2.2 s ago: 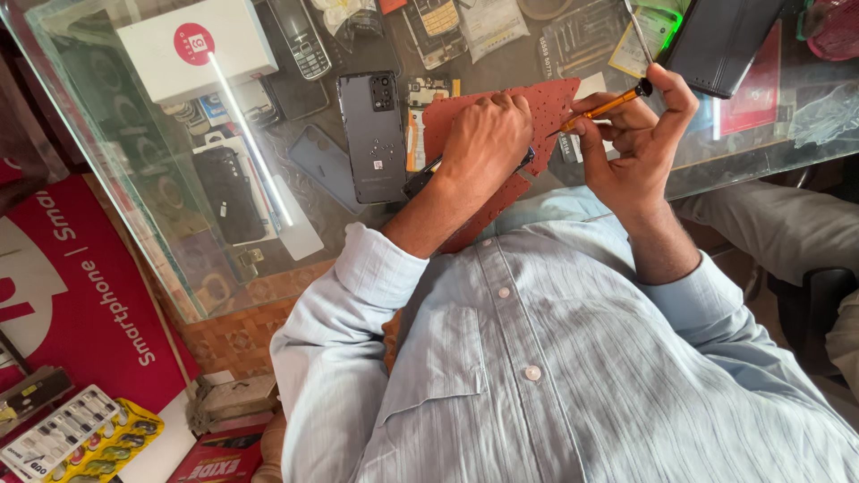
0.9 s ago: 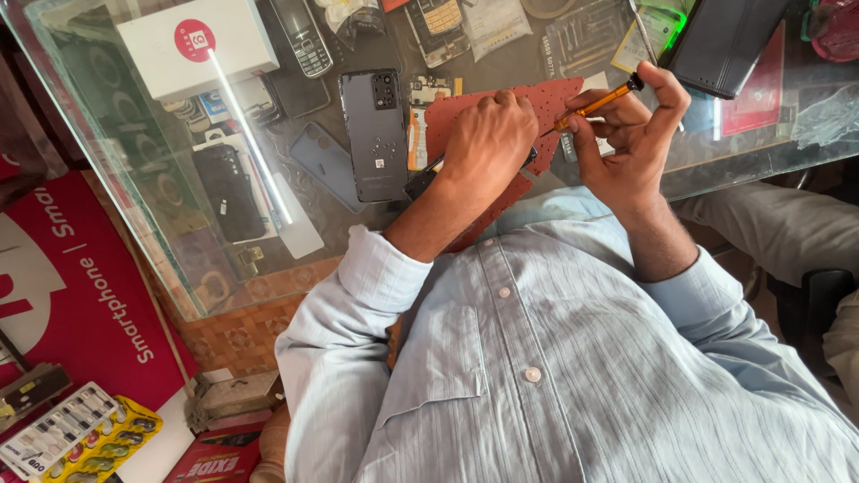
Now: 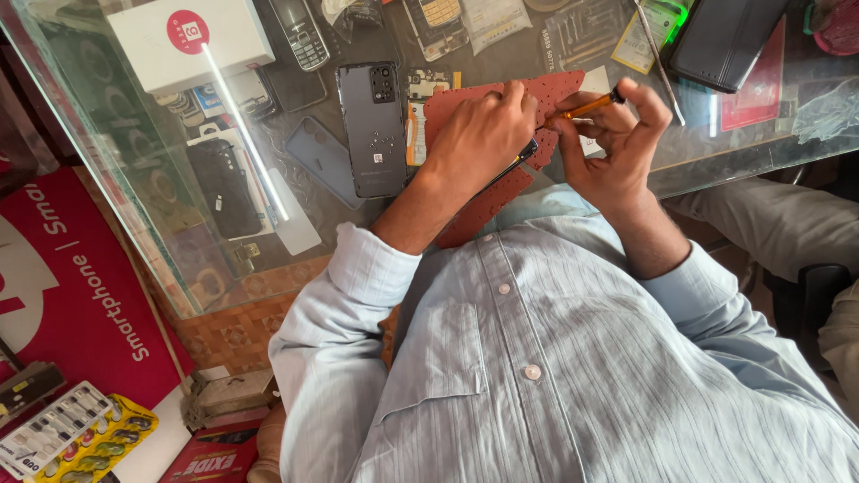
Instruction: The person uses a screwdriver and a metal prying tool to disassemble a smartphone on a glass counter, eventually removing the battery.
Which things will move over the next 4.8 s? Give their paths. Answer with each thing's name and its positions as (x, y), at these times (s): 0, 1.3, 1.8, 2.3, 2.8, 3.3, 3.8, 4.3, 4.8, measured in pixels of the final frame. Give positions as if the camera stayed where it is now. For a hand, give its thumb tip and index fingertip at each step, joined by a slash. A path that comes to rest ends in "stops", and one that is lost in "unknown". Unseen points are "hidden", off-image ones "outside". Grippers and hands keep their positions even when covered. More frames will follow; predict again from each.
opened smartphone with exposed battery: (481, 164) (486, 148) (479, 138) (474, 165) (468, 144) (458, 154) (443, 138) stops
orange screwdriver: (588, 107) (550, 122) (546, 120) (542, 118) (539, 90) (534, 98) (513, 112) (541, 98) (522, 121)
left hand: (505, 112)/(505, 114) (523, 176)/(506, 125) (519, 165)/(500, 116) (520, 135)/(517, 120) (513, 103)/(499, 85) (509, 171)/(477, 111) (488, 159)/(493, 98) (510, 161)/(484, 84) (510, 162)/(486, 84)
right hand: (560, 122)/(622, 84) (544, 132)/(573, 98) (522, 142)/(534, 119) (541, 129)/(566, 93) (526, 104)/(559, 63) (533, 109)/(557, 72) (521, 121)/(528, 94) (526, 110)/(551, 68) (522, 132)/(542, 98)

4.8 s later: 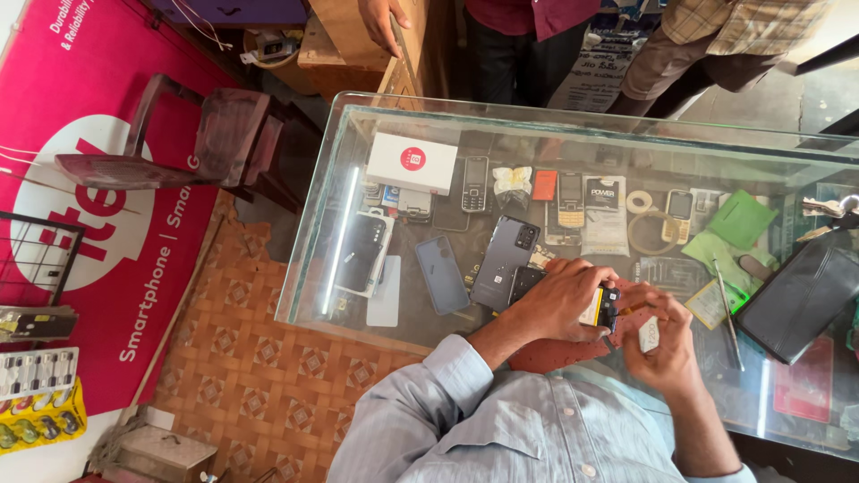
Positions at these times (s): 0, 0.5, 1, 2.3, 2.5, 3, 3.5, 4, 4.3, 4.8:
orange screwdriver: (631, 309) (640, 306) (645, 304) (671, 304) (697, 301) (712, 313) (681, 306) (669, 303) stops
left hand: (603, 336)/(613, 278) (605, 333)/(615, 277) (605, 333)/(613, 276) (610, 317)/(609, 306) (608, 307)/(614, 301) (622, 332)/(615, 332) (605, 309)/(605, 295) (595, 350)/(603, 307) stops
right hand: (623, 318)/(654, 298) (629, 312)/(657, 289) (627, 313)/(661, 289) (646, 321)/(698, 306) (661, 321)/(720, 309) (672, 334)/(733, 324) (633, 333)/(688, 326) (628, 328)/(668, 325) (635, 329)/(655, 313) (622, 320)/(665, 300)

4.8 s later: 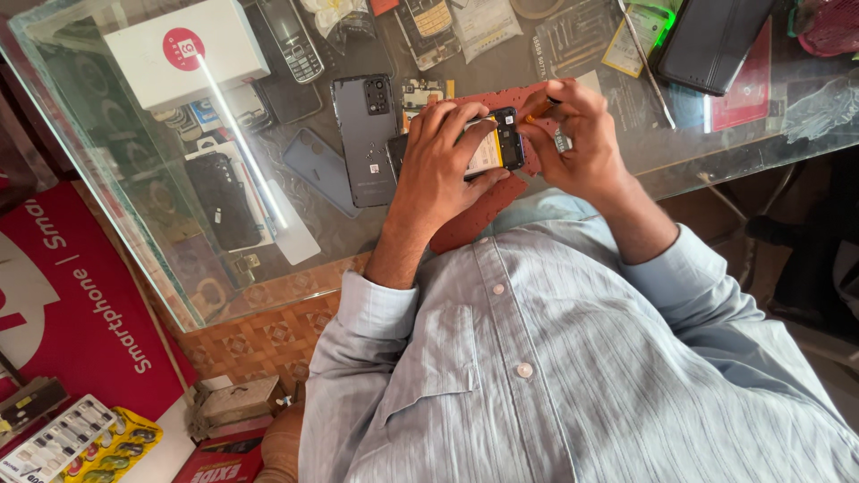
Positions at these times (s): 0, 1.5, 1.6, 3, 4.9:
orange screwdriver: (537, 114) (618, 71) stops
metal prying tool: (647, 64) (629, 89) (635, 130) (661, 84) (741, 37)
left hand: (505, 178)/(493, 122) (512, 172)/(495, 126) (513, 172)/(496, 126) (512, 157)/(497, 125) (524, 174)/(497, 128)
right hand: (522, 124)/(557, 80) (638, 81)/(650, 59) (613, 105)/(621, 93) (649, 66)/(629, 67) (649, 43)/(648, 48)

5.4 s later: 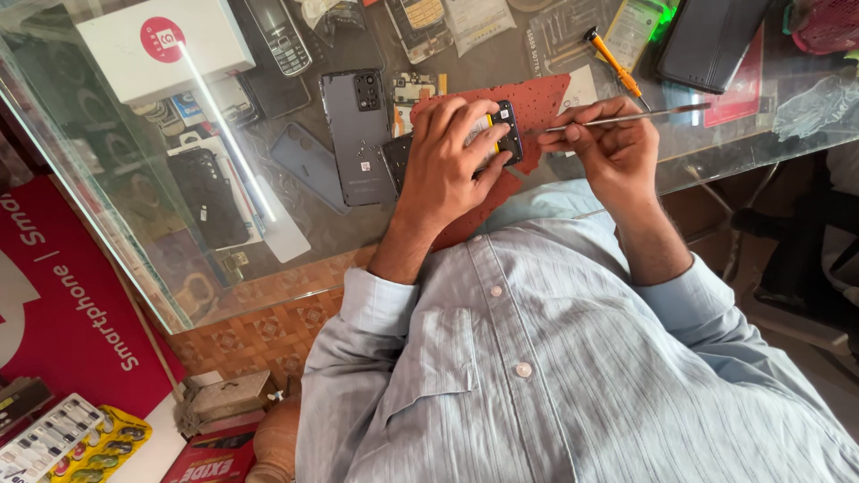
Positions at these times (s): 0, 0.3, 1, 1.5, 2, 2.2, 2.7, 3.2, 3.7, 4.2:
metal prying tool: (620, 118) (610, 119) (593, 101) (612, 99) (614, 97) (612, 96) (607, 105) (600, 92) (577, 86) (613, 130)
left hand: (506, 156)/(502, 130) (508, 155)/(501, 135) (508, 152)/(506, 137) (508, 133)/(501, 126) (508, 131)/(504, 128) (506, 130)/(503, 126) (489, 121)/(480, 115) (501, 154)/(496, 127) (502, 153)/(495, 130) (490, 164)/(485, 126)
right hand: (574, 126)/(582, 119) (569, 128)/(581, 121) (563, 112)/(571, 105) (588, 103)/(594, 98) (587, 101)/(593, 97) (587, 99)/(593, 94) (570, 110)/(584, 102) (565, 100)/(571, 95) (548, 102)/(560, 93) (561, 141)/(578, 132)

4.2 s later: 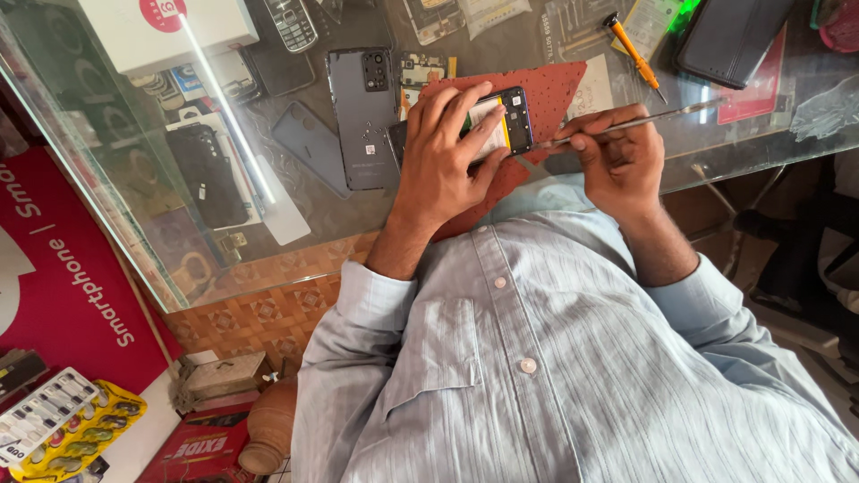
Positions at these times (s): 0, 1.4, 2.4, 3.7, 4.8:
metal prying tool: (631, 123) (634, 95) (634, 96) (590, 106) (609, 42)
left hand: (502, 152)/(499, 112) (527, 148)/(521, 143) (515, 141)/(509, 143) (495, 168)/(491, 152) (518, 150)/(498, 108)
right hand: (576, 132)/(595, 123) (598, 106)/(609, 96) (585, 121)/(600, 103) (557, 113)/(572, 107) (640, 82)/(652, 53)

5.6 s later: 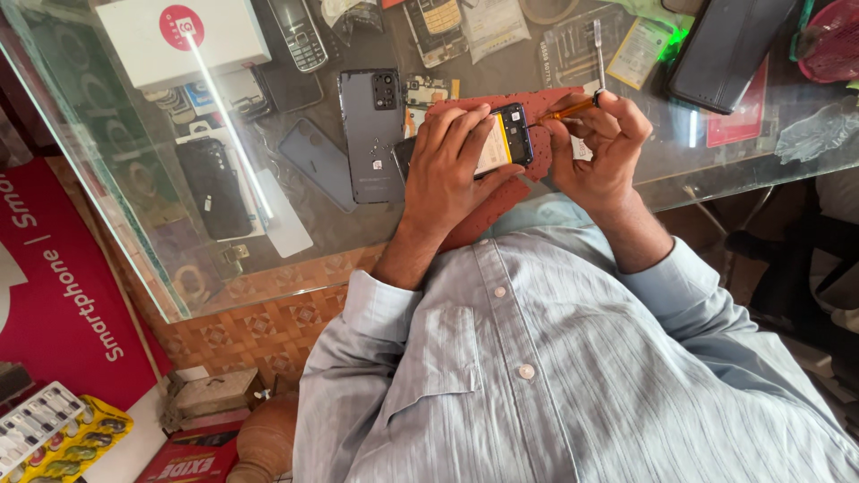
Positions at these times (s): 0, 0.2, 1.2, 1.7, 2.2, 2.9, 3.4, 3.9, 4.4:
opened smartphone with exposed battery: (464, 148) (463, 147) (460, 149) (460, 152) (456, 150) (458, 149) (466, 147) (472, 155) (330, 189)
orange screwdriver: (569, 109) (564, 107) (546, 117) (580, 100) (611, 100) (607, 101) (610, 97) (573, 101) (450, 157)
left hand: (520, 170)/(488, 118) (519, 170)/(488, 117) (516, 167)/(487, 119) (512, 136)/(510, 128) (511, 117)/(511, 122) (514, 116)/(510, 119) (519, 140)/(502, 105) (485, 181)/(463, 132) (353, 208)/(322, 155)
right hand: (554, 127)/(602, 101) (547, 124)/(593, 96) (528, 128)/(556, 90) (563, 116)/(621, 71) (592, 110)/(660, 63) (589, 112)/(655, 66) (594, 118)/(655, 59) (581, 129)/(570, 94) (460, 182)/(442, 166)

